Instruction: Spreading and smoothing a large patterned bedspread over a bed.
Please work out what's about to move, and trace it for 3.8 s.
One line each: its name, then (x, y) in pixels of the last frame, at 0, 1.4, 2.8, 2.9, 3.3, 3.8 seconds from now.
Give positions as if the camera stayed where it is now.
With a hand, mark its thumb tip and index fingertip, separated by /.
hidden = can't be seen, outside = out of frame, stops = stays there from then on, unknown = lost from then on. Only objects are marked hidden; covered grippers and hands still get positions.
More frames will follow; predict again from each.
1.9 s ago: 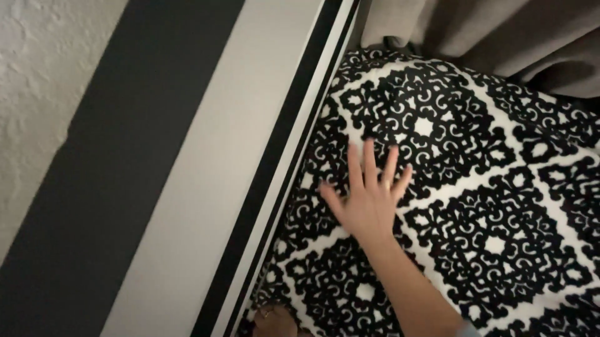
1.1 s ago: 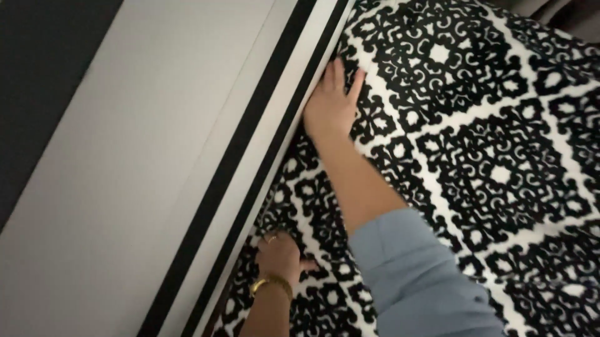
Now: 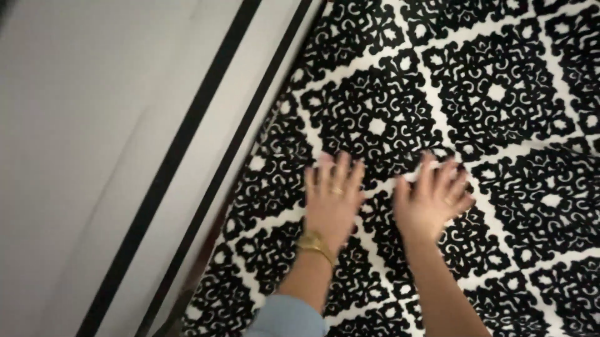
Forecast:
black and white patterned bedspread: (431, 140) (407, 188) (436, 205) (437, 204) (470, 232) (467, 253)
left hand: (361, 192)/(363, 162) (213, 265)/(223, 277) (194, 318)/(193, 325) outside outside outside
right hand: (397, 177)/(429, 151) (220, 213)/(236, 203) (302, 269)/(291, 262) (327, 260)/(332, 236) (446, 309)/(462, 283) outside

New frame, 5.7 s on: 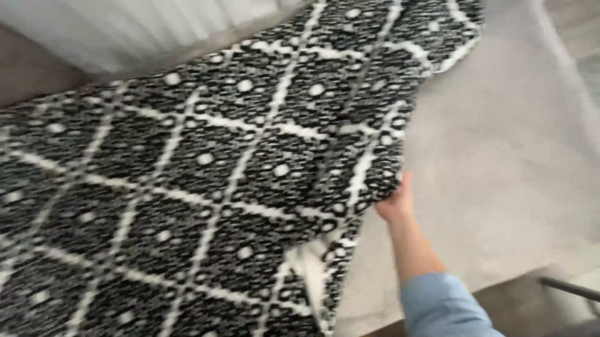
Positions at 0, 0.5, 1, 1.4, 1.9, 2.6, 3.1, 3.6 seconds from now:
black and white patterned bedspread: (202, 187) (238, 185) (222, 203) (213, 200) (141, 228) (143, 243) (254, 239) (300, 240)
right hand: (407, 164)/(383, 168) (501, 209)/(509, 198) (472, 242)/(438, 225) (509, 182)/(486, 173) (365, 284)/(331, 261) (408, 258)/(379, 224) (567, 198)/(531, 216) outside/(598, 203)

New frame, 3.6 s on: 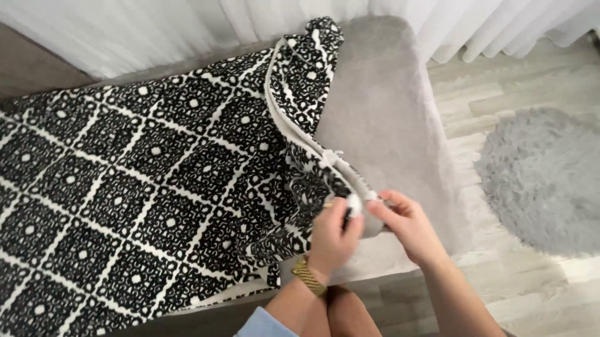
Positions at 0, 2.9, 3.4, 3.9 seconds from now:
black and white patterned bedspread: (155, 187) (251, 168) (285, 179) (288, 180)
right hand: (369, 202)/(371, 204) (433, 38)/(419, 33) (436, 17)/(421, 24) (427, 146)/(427, 147)

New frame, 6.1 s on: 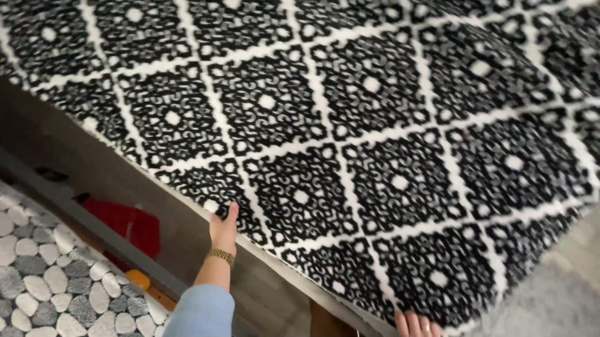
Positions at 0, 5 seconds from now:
black and white patterned bedspread: (328, 122) (339, 74)
right hand: (404, 312)/(402, 315) outside

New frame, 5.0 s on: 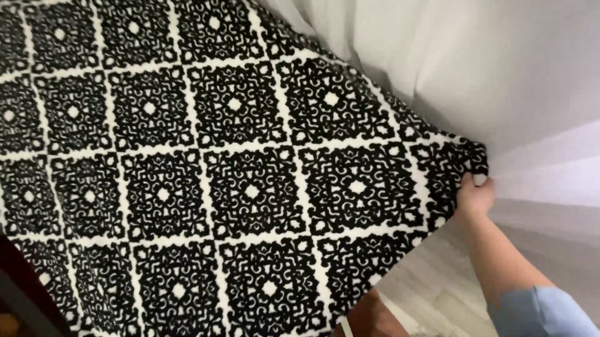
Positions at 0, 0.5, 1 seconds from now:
black and white patterned bedspread: (202, 164) (209, 166) (184, 131)
right hand: (470, 175)/(474, 179) (449, 178)/(444, 173) (287, 181)/(289, 160)

